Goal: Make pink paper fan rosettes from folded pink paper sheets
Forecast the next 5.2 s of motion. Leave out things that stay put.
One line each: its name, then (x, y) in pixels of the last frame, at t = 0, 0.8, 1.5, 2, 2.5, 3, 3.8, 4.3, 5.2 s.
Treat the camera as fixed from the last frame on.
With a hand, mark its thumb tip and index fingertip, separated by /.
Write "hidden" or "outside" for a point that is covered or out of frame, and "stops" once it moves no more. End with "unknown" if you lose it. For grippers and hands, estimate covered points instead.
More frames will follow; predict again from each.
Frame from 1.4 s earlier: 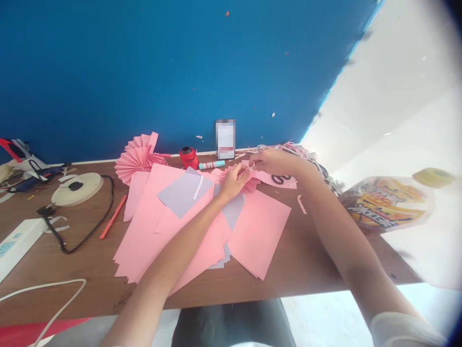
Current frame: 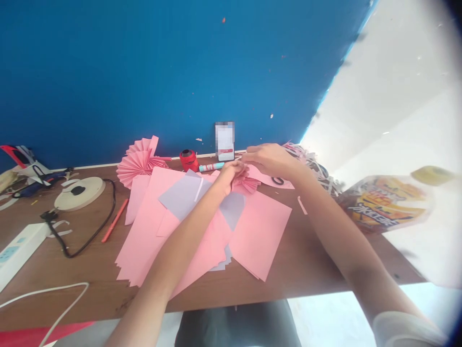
small folded pink paper strip: (240, 171) (230, 171) (229, 161) (231, 165) (233, 167) (235, 163) (235, 169) stops
left hand: (243, 166)/(243, 167) (230, 155)/(233, 158) (218, 156)/(218, 158) (225, 161)/(222, 161) (226, 166)/(225, 160) (222, 165)/(222, 160) (227, 171)/(230, 171) stops
right hand: (255, 160)/(248, 166) (258, 159)/(250, 140) (257, 157)/(252, 162) (238, 167)/(243, 174) (243, 168)/(249, 177) (248, 162)/(248, 168) (246, 166)/(244, 171) stops

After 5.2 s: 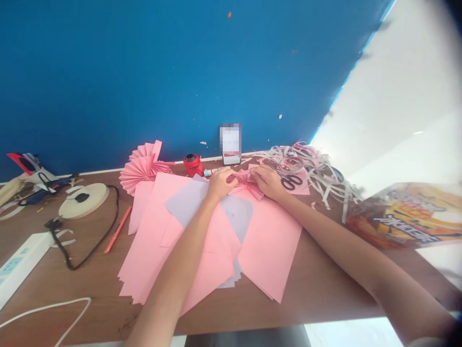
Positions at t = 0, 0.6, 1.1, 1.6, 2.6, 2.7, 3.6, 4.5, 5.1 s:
small folded pink paper strip: (243, 175) (245, 175) (245, 175) (245, 172) (245, 177) (245, 179) (235, 184) (232, 190) (234, 191)
left hand: (234, 178)/(238, 177) (233, 178)/(235, 180) (234, 176)/(236, 179) (239, 176)/(244, 177) (248, 178)/(251, 178) (248, 179)/(251, 177) (242, 171)/(246, 183) (243, 176)/(245, 179) (245, 177)/(243, 182)
right hand: (253, 172)/(248, 175) (253, 172)/(250, 178) (254, 171)/(253, 177) (257, 167)/(258, 176) (257, 175)/(251, 168) (254, 175)/(249, 168) (248, 179)/(247, 168) (249, 183)/(242, 178) (248, 182)/(242, 176)

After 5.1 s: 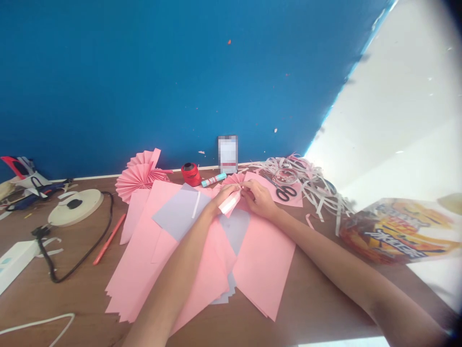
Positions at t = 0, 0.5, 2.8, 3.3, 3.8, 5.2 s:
small folded pink paper strip: (230, 201) (232, 202) hidden (237, 185) (236, 177) (238, 180)
right hand: (245, 192)/(239, 187) (245, 192)/(238, 187) (292, 170)/(295, 162) (244, 183)/(241, 178) (243, 182)/(242, 179) (244, 181)/(247, 189)

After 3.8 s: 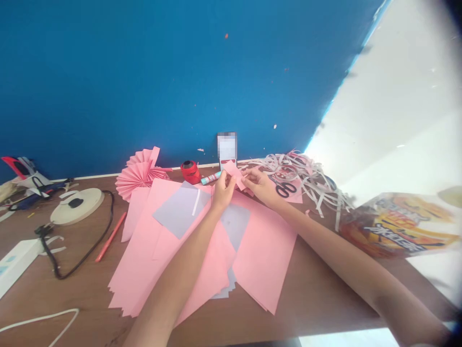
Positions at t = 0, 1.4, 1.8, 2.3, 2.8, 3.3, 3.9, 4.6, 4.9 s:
small folded pink paper strip: (235, 174) (237, 177) (238, 175) (239, 174) (243, 174) (246, 174) (248, 183) (249, 177) (248, 179)
left hand: (236, 175)/(235, 176) (229, 173)/(231, 178) (231, 173)/(231, 178) (232, 174)/(231, 179) (235, 178)/(235, 174) (237, 181)/(240, 176) (246, 180)/(247, 182) (254, 184)/(251, 184) (254, 184)/(251, 183)
right hand: (242, 179)/(241, 176) (244, 177)/(247, 186) (250, 168)/(247, 181) (249, 180)/(247, 175) (255, 174)/(255, 172) (260, 173)/(258, 170) (255, 172)/(253, 173) (252, 171)/(252, 169) (251, 173)/(250, 170)

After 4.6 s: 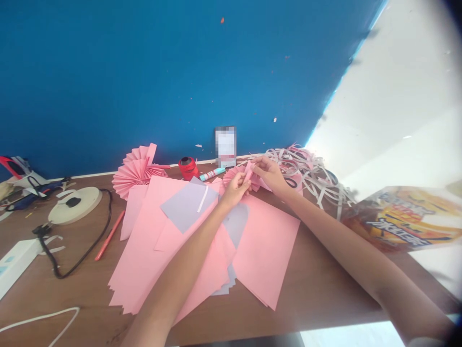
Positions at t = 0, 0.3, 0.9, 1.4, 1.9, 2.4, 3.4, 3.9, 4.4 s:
left hand: (253, 180)/(250, 179) (253, 180)/(251, 178) (252, 179)/(253, 183) (250, 178)/(250, 182) (253, 180)/(248, 187) (254, 181)/(249, 186) (252, 180)/(255, 190) (252, 180)/(252, 195) (250, 179)/(249, 191)
right hand: (251, 167)/(251, 164) (250, 168)/(249, 165) (251, 166)/(252, 161) (249, 174)/(248, 175) (251, 173)/(252, 177) (251, 172)/(253, 176) (248, 176)/(252, 183) (252, 174)/(254, 185) (253, 175)/(250, 183)

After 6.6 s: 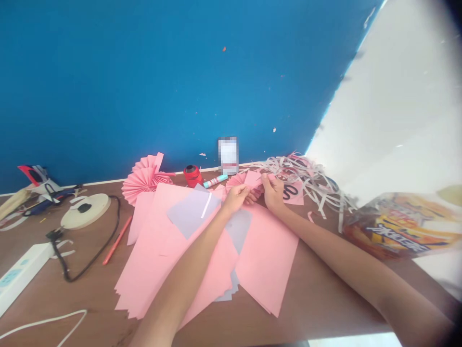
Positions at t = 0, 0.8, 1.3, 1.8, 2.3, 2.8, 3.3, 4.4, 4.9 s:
small folded pink paper strip: (253, 179) (240, 184) (225, 215) (222, 211) (229, 214) stops
small creased pink paper sheet: (284, 191) (284, 191) (284, 191) (279, 189) (260, 170) (267, 162) (236, 166) (253, 173) (246, 173)
black-handled scissors: (288, 191) (288, 191) (288, 191) (288, 191) (288, 191) (288, 191) (274, 187) (273, 184) (273, 174)
left hand: (253, 185)/(254, 194) (227, 179)/(229, 181) (220, 203)/(214, 202) (214, 203)/(215, 197) (242, 183)/(241, 177) (253, 183)/(247, 166) (233, 174)/(232, 173) (246, 183)/(245, 187) (237, 177)/(235, 183)
right hand: (263, 173)/(264, 190) (258, 182)/(255, 190) (257, 183)/(253, 189) (252, 187)/(251, 187) (264, 172)/(261, 172) (281, 150)/(275, 148) (275, 179)/(273, 176) (279, 186)/(272, 181) (280, 177)/(273, 167)

